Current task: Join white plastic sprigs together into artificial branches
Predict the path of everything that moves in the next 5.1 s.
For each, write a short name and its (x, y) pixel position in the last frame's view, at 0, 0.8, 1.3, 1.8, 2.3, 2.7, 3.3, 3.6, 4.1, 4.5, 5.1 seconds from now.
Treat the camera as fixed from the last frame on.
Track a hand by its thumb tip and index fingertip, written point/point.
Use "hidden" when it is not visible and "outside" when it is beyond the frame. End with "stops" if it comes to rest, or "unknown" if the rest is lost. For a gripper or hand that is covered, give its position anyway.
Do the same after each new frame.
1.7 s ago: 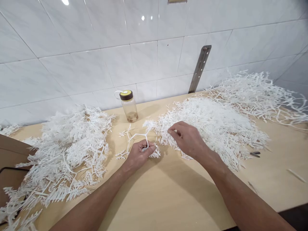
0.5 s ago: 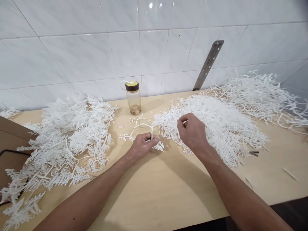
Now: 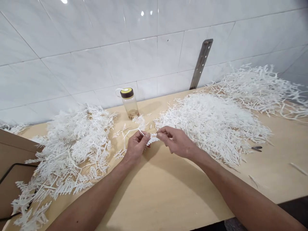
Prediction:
white plastic branch with sprigs: (139, 131) (141, 134) (139, 133) (140, 138) (141, 136) (142, 139) (142, 139) (141, 139) (142, 136) stops
left hand: (151, 134)/(148, 138) (155, 140)/(150, 142) (153, 137)/(149, 140) (155, 138)/(154, 142) (158, 141)/(155, 143) (159, 142)/(153, 149) (160, 142)/(155, 147) (159, 142)/(153, 148) (159, 140)/(152, 147) stops
right hand: (159, 134)/(159, 136) (156, 133)/(162, 138) (156, 137)/(159, 140) (158, 137)/(160, 139) (158, 140)/(161, 143) (160, 141)/(162, 144) (161, 140)/(161, 143) (161, 140)/(160, 142) (162, 134)/(161, 136) (160, 135)/(157, 136) (158, 138)/(156, 140)

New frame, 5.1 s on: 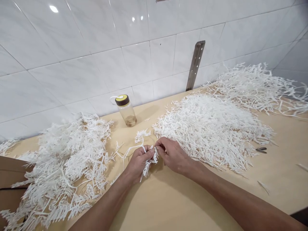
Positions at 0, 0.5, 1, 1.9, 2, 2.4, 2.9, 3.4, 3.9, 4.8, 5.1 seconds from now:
white plastic branch with sprigs: (141, 146) (140, 146) (140, 146) (143, 146) (142, 146) (141, 146) (137, 146) (140, 148) (141, 146) (142, 139) (144, 140)
left hand: (158, 149)/(152, 157) (157, 149)/(153, 155) (157, 147)/(153, 154) (158, 147)/(154, 155) (159, 147)/(153, 155) (158, 150)/(153, 157) (151, 144)/(150, 153) (155, 148)/(153, 154) (157, 146)/(154, 152) (158, 138)/(155, 145) (160, 140)/(156, 147)
right hand: (159, 147)/(157, 149) (178, 130)/(176, 132) (158, 147)/(156, 151) (160, 147)/(160, 149) (161, 146)/(160, 149) (161, 145)/(160, 148) (167, 137)/(165, 138) (156, 148)/(155, 151) (158, 147)/(156, 149) (157, 140)/(160, 145) (161, 144)/(161, 147)

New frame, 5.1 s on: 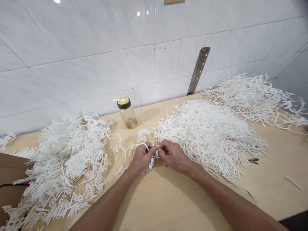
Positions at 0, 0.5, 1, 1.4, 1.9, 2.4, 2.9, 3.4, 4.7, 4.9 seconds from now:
right hand: (160, 150)/(160, 152) (166, 141)/(166, 143) (165, 141)/(164, 144) (157, 147)/(157, 150) (157, 149)/(159, 152) (161, 150)/(164, 153) (163, 151)/(163, 155) (163, 152)/(164, 154) (178, 132)/(179, 133) (183, 128)/(184, 129)

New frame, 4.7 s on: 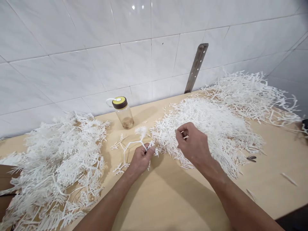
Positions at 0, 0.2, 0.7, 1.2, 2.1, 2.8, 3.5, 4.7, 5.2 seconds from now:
left hand: (157, 146)/(156, 154) (156, 145)/(152, 155) (155, 146)/(153, 155) (153, 150)/(151, 158) (155, 145)/(152, 154) (155, 146)/(153, 150) (155, 146)/(152, 153) (154, 143)/(153, 150) (154, 144)/(150, 151)
right hand: (177, 132)/(178, 133) (182, 128)/(183, 129) (158, 149)/(155, 152) (159, 153)/(159, 157) (157, 149)/(155, 152) (154, 151)/(156, 154) (156, 153)/(159, 156) (162, 144)/(161, 146) (156, 151)/(156, 155)

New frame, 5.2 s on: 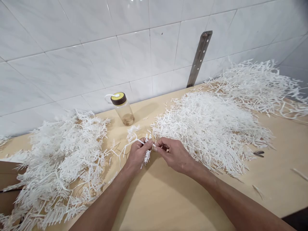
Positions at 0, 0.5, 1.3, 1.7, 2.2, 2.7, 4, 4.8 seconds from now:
white plastic branch with sprigs: (137, 140) (137, 140) (145, 150) (144, 146) (146, 146) (139, 147) (138, 147) (134, 147)
left hand: (154, 140)/(150, 147) (155, 140)/(151, 148) (167, 155)/(161, 161) (161, 152)/(162, 154) (168, 155)/(169, 148) (157, 142)/(153, 148) (152, 138)/(151, 143) unknown
right hand: (156, 147)/(157, 151) (155, 155)/(156, 162) (153, 132)/(154, 131) (155, 126)/(156, 134) (157, 137)/(159, 136) (161, 133)/(162, 135) (156, 143)/(154, 142) (154, 142)/(158, 145)

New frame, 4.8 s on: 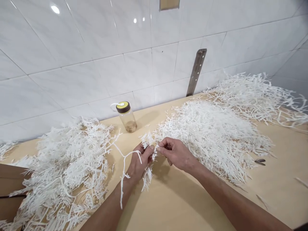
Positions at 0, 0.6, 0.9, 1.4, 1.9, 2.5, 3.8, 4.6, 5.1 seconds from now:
white plastic branch with sprigs: (138, 153) (138, 154) (140, 155) (138, 154) (140, 156) (143, 158) (140, 155) (138, 154) (134, 150)
right hand: (157, 148)/(160, 151) (158, 148)/(160, 151) (161, 144)/(163, 149) (162, 144)/(161, 148) (163, 144)/(161, 150) (180, 130)/(178, 133) (176, 134)/(176, 134) (159, 151)/(159, 157) (164, 148)/(162, 150)

